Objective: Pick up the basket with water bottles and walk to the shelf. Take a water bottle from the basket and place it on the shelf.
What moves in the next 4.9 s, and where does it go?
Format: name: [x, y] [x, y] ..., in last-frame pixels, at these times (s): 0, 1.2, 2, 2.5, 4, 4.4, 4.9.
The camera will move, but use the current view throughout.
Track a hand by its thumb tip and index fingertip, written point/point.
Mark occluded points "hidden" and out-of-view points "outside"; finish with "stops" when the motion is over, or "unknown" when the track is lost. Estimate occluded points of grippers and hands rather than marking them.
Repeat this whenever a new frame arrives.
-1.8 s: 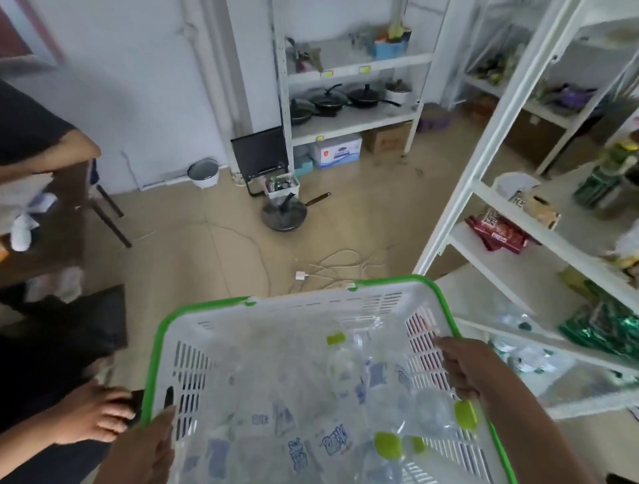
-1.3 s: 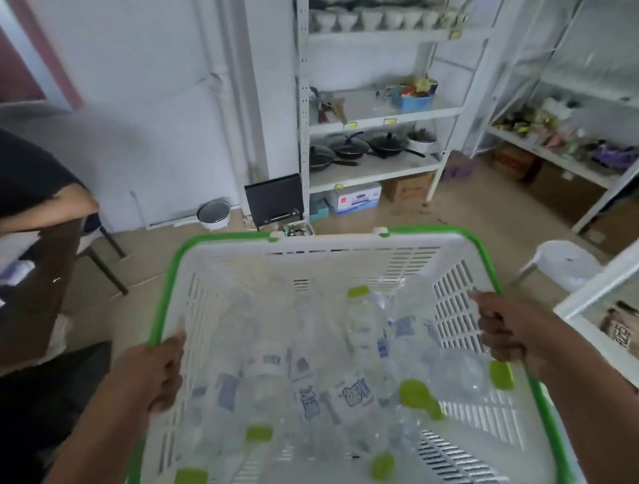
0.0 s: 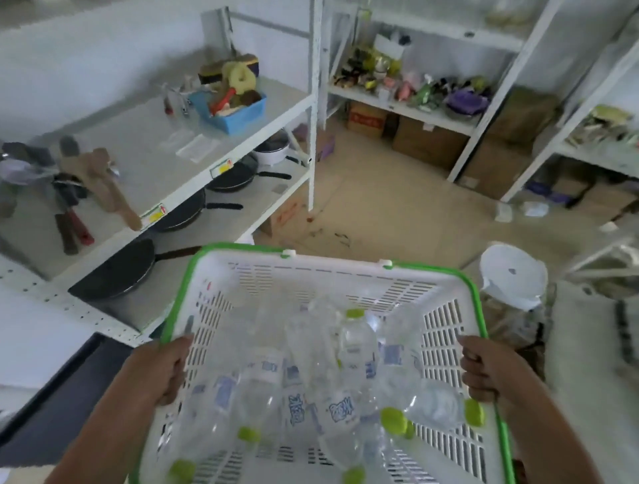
white basket with green rim: [324, 374] [609, 135] [594, 290] [499, 348] [497, 378] [505, 365] [507, 362]
clear water bottle with green cap: [265, 369] [494, 211] [506, 312] [469, 351] [475, 370] [475, 370] [469, 372]
clear water bottle with green cap: [399, 364] [534, 286] [509, 379] [464, 398] [472, 423] stops
clear water bottle with green cap: [333, 399] [500, 241] [497, 335] [460, 369] [464, 391] stops
clear water bottle with green cap: [357, 354] [525, 261] [511, 358] [467, 384] [474, 408] stops
clear water bottle with green cap: [212, 397] [465, 199] [489, 295] [461, 335] [463, 351] hidden hidden
clear water bottle with green cap: [436, 404] [568, 246] [527, 362] [468, 389] [474, 419] stops
clear water bottle with green cap: [297, 408] [490, 220] [494, 318] hidden [461, 376] stops
left hand: [191, 337]/[173, 362] [494, 182]/[485, 172] [522, 291]/[512, 280] [484, 336]/[476, 333] [484, 347]/[495, 340] [472, 359]/[484, 379] [458, 357]/[461, 374]
right hand: [457, 340]/[480, 356] [579, 337]/[587, 330] [521, 427]/[517, 420] [472, 424]/[470, 426] [491, 461]/[478, 455] [484, 456]/[477, 450] [485, 454]/[476, 448]

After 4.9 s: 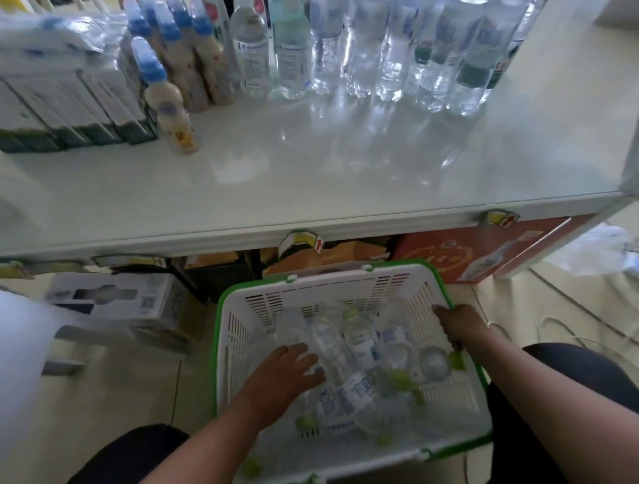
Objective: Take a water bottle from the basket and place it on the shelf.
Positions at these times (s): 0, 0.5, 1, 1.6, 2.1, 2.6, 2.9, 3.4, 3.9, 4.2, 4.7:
white basket with green rim: [349, 374] [357, 359] stops
clear water bottle with green cap: [300, 374] [302, 364] [290, 336] [302, 301] [245, 78] [236, 95] stops
clear water bottle with green cap: [396, 347] [394, 352] [396, 345] [389, 281] [306, 54] [282, 81] [286, 87] stops
left hand: [279, 408]/[314, 388] [296, 394]/[321, 348] [306, 348]/[288, 308] [328, 311]/[300, 271] [273, 66]/[242, 49] [255, 75]/[227, 67] [266, 77]/[229, 68] [270, 89]/[227, 61] [270, 113]/[191, 61] [320, 352]/[347, 319] [349, 392]/[348, 400]
right hand: [433, 306]/[441, 324] [410, 344]/[375, 324] [415, 340]/[375, 328] [396, 303]/[378, 258] [295, 74]/[309, 34] [270, 92]/[284, 67] [276, 97]/[288, 69] [273, 104]/[289, 76] [362, 210]/[367, 204] [374, 365]/[380, 336] [358, 370]/[373, 329]

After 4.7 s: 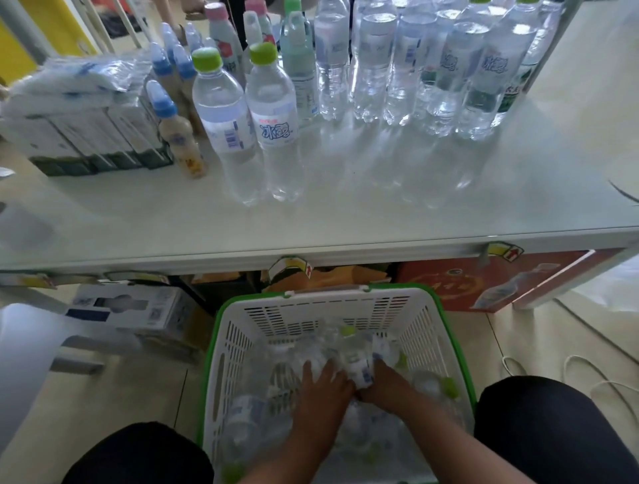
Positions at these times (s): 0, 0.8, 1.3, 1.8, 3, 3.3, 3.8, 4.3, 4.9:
clear water bottle with green cap: [339, 409] [328, 390] [324, 328] [338, 138] [324, 120] [324, 120] [325, 123] stops
clear water bottle with green cap: [356, 364] [362, 342] [373, 308] [408, 137] [368, 122] stops
clear water bottle with green cap: [427, 387] [427, 387] [427, 387] [427, 387] [427, 387] [427, 387] [427, 387] [427, 387] [414, 385]
left hand: [335, 421]/[336, 428] [335, 404]/[333, 366] [350, 352]/[322, 310] [376, 160]/[335, 128] [333, 161]/[307, 115] [330, 172]/[304, 116] [332, 186]/[307, 125] [302, 257]/[334, 244] [249, 407]/[268, 415]
right hand: [348, 398]/[371, 355] [349, 373]/[359, 329] [360, 337]/[369, 287] [378, 169]/[403, 112] [350, 140]/[372, 102] [352, 138]/[372, 105] [353, 146]/[373, 136] [409, 235]/[405, 243] [391, 367]/[419, 389]

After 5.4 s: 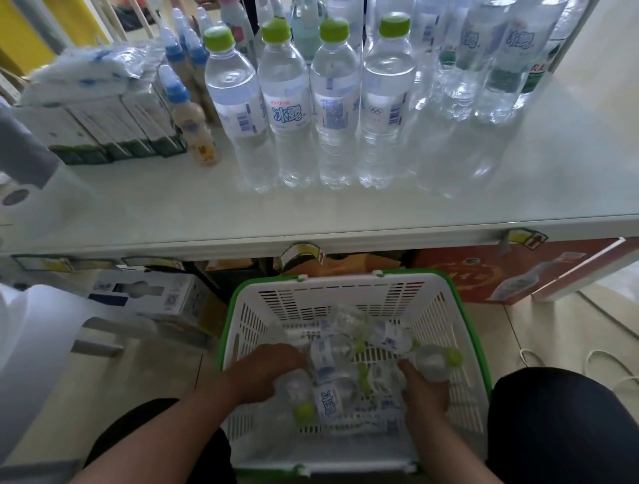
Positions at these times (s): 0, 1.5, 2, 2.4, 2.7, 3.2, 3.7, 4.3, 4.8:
clear water bottle with green cap: [290, 384] [456, 98] [464, 107] [462, 86] [457, 89] [449, 93] [448, 95] [438, 104] [438, 104]
clear water bottle with green cap: [424, 367] [542, 67] [523, 101] [508, 93] [501, 95] [496, 93] [495, 92] [490, 97] [490, 97]
left hand: [291, 382]/[311, 368] [483, 117]/[435, 81] [481, 115]/[429, 75] [469, 92]/[425, 42] [465, 92]/[419, 39] [457, 102]/[417, 42] [451, 159]/[438, 94] [309, 423]/[299, 374] [305, 410]/[308, 369]
right hand: [393, 356]/[422, 365] [491, 97]/[527, 61] [478, 113]/[517, 87] [474, 107]/[511, 76] [470, 108]/[505, 75] [465, 106]/[501, 75] [482, 112]/[529, 100] [406, 360]/[413, 365] [407, 401]/[402, 380]

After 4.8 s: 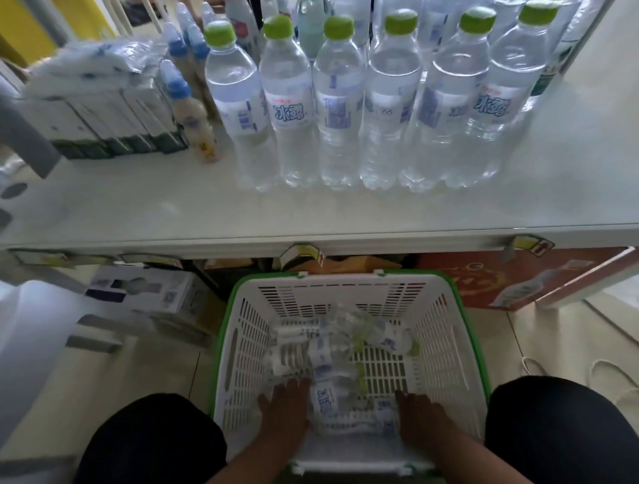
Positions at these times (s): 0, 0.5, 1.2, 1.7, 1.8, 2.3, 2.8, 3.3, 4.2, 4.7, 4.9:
clear water bottle with green cap: [323, 398] [330, 386] [305, 362] [315, 352] [315, 344] [268, 229] [240, 169] [246, 161] [229, 148] stops
clear water bottle with green cap: [379, 417] [373, 418] [333, 403] [353, 347] [356, 332] [329, 210] [293, 167] [299, 156] [287, 144] stops
clear water bottle with green cap: [385, 335] [385, 335] [385, 335] [385, 335] [385, 335] [385, 335] [385, 335] [385, 335] [385, 335] [366, 331] [356, 353]
left hand: [301, 413]/[305, 371] [327, 412]/[326, 364] [311, 397]/[296, 365] [324, 379]/[304, 338] [329, 372]/[308, 331] [282, 262]/[256, 202] [256, 186]/[233, 144] [259, 185]/[231, 149] [308, 373]/[295, 330] [293, 405]/[296, 353] [297, 387]/[300, 339]
right hand: [405, 407]/[401, 385] [384, 446]/[384, 379] [330, 446]/[324, 398] [339, 353]/[342, 335] [341, 338]/[345, 323] [301, 204]/[303, 175] [264, 161]/[279, 132] [270, 155]/[291, 122] [374, 353]/[372, 358] [364, 350]/[377, 315] [366, 375]/[378, 337]

